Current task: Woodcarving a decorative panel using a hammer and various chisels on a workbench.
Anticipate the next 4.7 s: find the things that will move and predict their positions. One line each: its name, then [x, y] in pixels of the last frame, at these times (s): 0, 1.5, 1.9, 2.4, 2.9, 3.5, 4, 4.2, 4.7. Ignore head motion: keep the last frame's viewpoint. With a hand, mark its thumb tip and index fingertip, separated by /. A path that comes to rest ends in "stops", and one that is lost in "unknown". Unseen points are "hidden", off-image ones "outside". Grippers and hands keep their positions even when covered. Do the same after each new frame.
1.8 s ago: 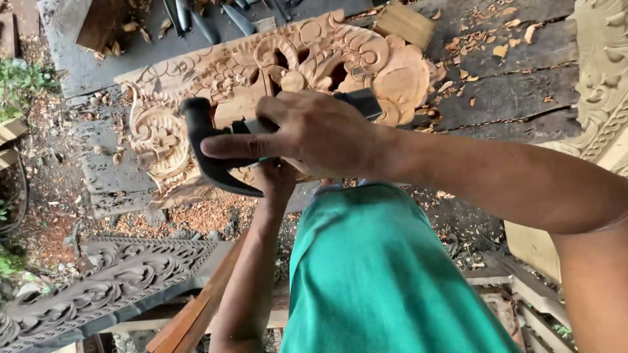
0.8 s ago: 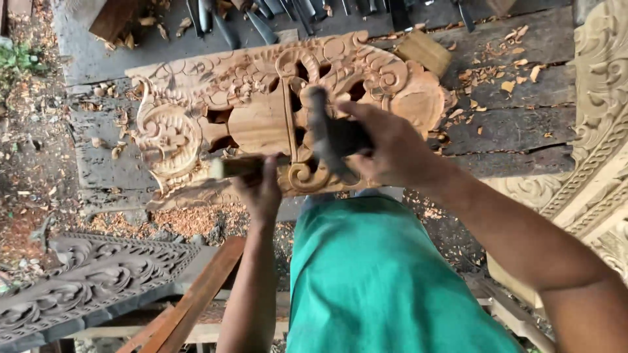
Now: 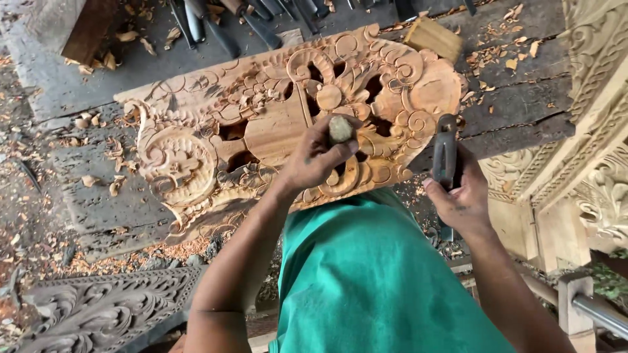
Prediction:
claw hammer with black and green handle: [446, 165] [479, 131] [416, 135] [484, 209] [465, 221] outside [603, 220] [578, 201] [436, 190]
wooden-handled chisel: [341, 131] [357, 137] [352, 141] [382, 182] [369, 183] [375, 153] [375, 159] [374, 157] [367, 177]
left hand: [350, 145]/[355, 124] [360, 159]/[366, 146] [352, 167]/[363, 153] [386, 189]/[388, 165] [392, 214]/[401, 190] [398, 165]/[393, 141] [397, 163]/[391, 141] [396, 165]/[388, 142] [386, 182]/[384, 168]
right hand: [428, 179]/[446, 148] [425, 158]/[491, 100] [397, 158]/[398, 128] [410, 214]/[436, 186] [435, 236]/[451, 216] outside [536, 223]/[535, 207] [484, 214]/[481, 195] [421, 222]/[433, 210]

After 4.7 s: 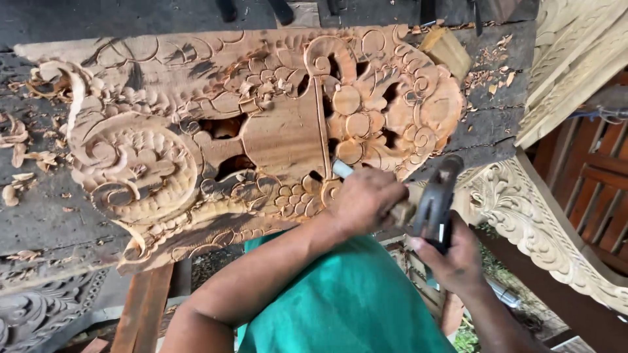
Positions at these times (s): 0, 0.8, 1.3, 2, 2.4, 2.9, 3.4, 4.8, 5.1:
claw hammer with black and green handle: [435, 211] [466, 225] [430, 193] [480, 204] [466, 229] [444, 336] [377, 265] [353, 271] [374, 272]
wooden-handled chisel: [373, 191] [372, 171] [250, 89] [340, 141] [390, 221] [367, 227] [360, 218] [347, 219] [359, 230]
left hand: [394, 200]/[398, 188] [393, 188]/[399, 166] [280, 87]/[268, 77] [369, 152]/[358, 131] [411, 250]/[421, 236] [383, 257]/[392, 247] [383, 249]/[390, 239] [352, 253]/[368, 245] [372, 271]/[392, 258]
right hand: [416, 242]/[428, 230] [418, 236]/[432, 223] [413, 213]/[421, 199] [460, 221]/[470, 213] [437, 242]/[450, 236] [387, 304]/[411, 295] [357, 279]/[374, 272] [335, 270]/[358, 259] [354, 276]/[377, 260]

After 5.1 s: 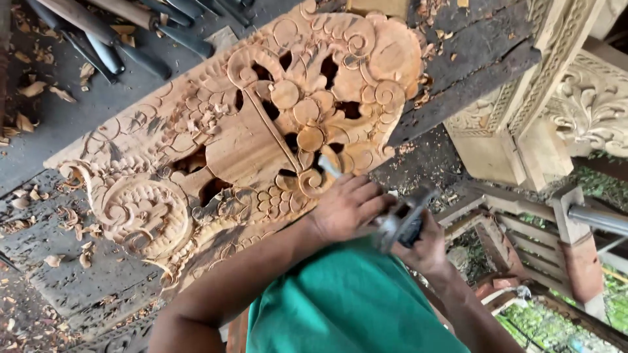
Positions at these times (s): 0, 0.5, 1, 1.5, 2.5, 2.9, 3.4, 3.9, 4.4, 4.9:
claw hammer with black and green handle: [406, 224] [445, 159] [407, 67] [318, 41] [356, 74] outside [425, 44] [448, 89] [492, 47] [390, 82]
wooden-handled chisel: [351, 188] [305, 117] [301, 138] [309, 140] [325, 138] [325, 148] [325, 160] hidden hidden hidden
left hand: [383, 220]/[392, 200] [326, 124]/[321, 115] [334, 132]/[327, 128] [334, 132]/[328, 126] [349, 121]/[350, 119] [336, 134]/[331, 126] [349, 119]/[343, 117] [348, 124]/[338, 124] [356, 117]/[336, 111] [349, 121]/[326, 119]
right hand: [389, 234]/[403, 211] [427, 180]/[439, 159] [423, 100]/[438, 32] [375, 48]/outside [363, 80]/[346, 105] [417, 28]/[514, 46] [413, 58]/[478, 86] [438, 56]/[475, 87] [462, 49]/[548, 70] [390, 95]/[405, 122]

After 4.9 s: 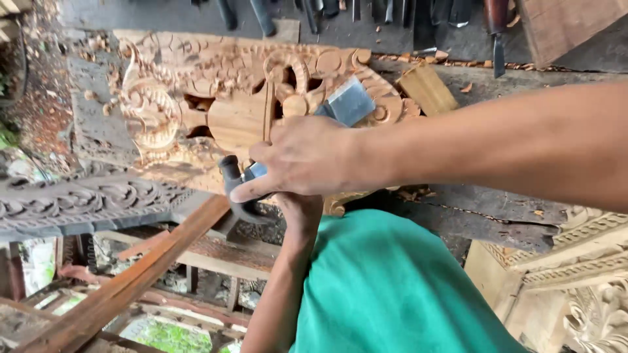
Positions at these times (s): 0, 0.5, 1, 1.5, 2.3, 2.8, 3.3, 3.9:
claw hammer with black and green handle: [260, 175] [131, 255] [273, 161] [491, 263] [358, 307] [362, 259] [339, 345] [315, 328]
wooden-handled chisel: hidden hidden [204, 163] [335, 206] [327, 203] [303, 216] [320, 223] [311, 220]
left hand: [301, 168]/[281, 152] [300, 153]/[292, 149] [232, 160]/[206, 144] [354, 243]/[365, 211] [328, 227]/[348, 206] [310, 249]/[326, 224] [311, 253]/[329, 255] [306, 238]/[324, 243]
right hand: [260, 183]/[215, 212] [195, 217]/[154, 282] [318, 162]/[248, 162] [461, 275]/[485, 249] [341, 244]/[368, 229] [356, 265]/[375, 261] [328, 317]/[352, 334] [299, 288]/[321, 289]

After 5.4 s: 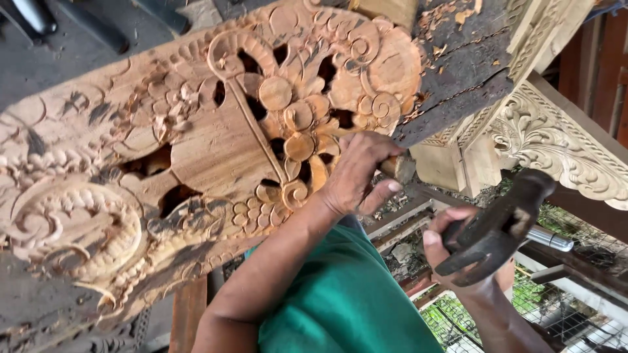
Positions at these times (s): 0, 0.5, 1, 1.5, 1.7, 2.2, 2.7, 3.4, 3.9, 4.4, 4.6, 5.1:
claw hammer with black and green handle: [491, 233] [482, 179] [578, 237] [432, 149] [425, 122] [546, 117] [379, 127] [420, 185] outside hidden hidden outside
wooden-handled chisel: [385, 161] [401, 185] [390, 154] [372, 115] [314, 89] hidden hidden [231, 79] [199, 35] [205, 4] outside outside
left hand: [399, 186]/[399, 149] [423, 197]/[421, 156] [413, 171]/[416, 131] [366, 133]/[366, 98] [328, 114]/[320, 73] [324, 134]/[308, 106] [326, 131]/[324, 111] [271, 81]/[265, 73] [234, 34]/[211, 20] [235, 57]/[217, 42] [245, 56]/[226, 41] outside
right hand: [417, 223]/[435, 207] [444, 205]/[456, 193] [523, 227]/[556, 201] [425, 184]/[444, 164] [419, 166]/[441, 135] [490, 138]/[626, 10] [400, 152]/[394, 104] [411, 193]/[418, 189] [406, 58]/[434, 21] unknown

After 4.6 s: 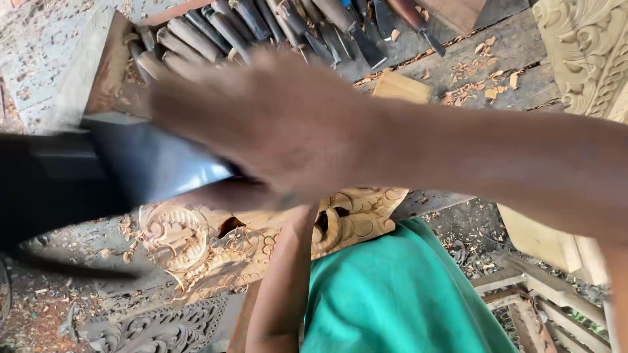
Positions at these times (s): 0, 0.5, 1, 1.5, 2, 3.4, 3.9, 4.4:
claw hammer with black and green handle: [137, 167] [287, 137] [228, 151] [196, 135] [270, 126] [322, 153] [399, 149] [407, 150]
wooden-handled chisel: [273, 135] [270, 120] hidden hidden hidden hidden [318, 107] [337, 112]
left hand: [310, 157]/[300, 147] [329, 137]/[314, 121] [324, 133]/[314, 120] [316, 134]/[312, 124] [315, 150]/[311, 142] [308, 151]/[298, 146] [329, 131]/[316, 107] [331, 138]/[328, 109]
right hand: [225, 176]/[198, 125] [320, 144]/[316, 115] [281, 171]/[272, 123] [263, 171]/[263, 97] [293, 167]/[313, 114] [333, 184]/[346, 158] [387, 191]/[412, 182] [381, 181]/[426, 148]

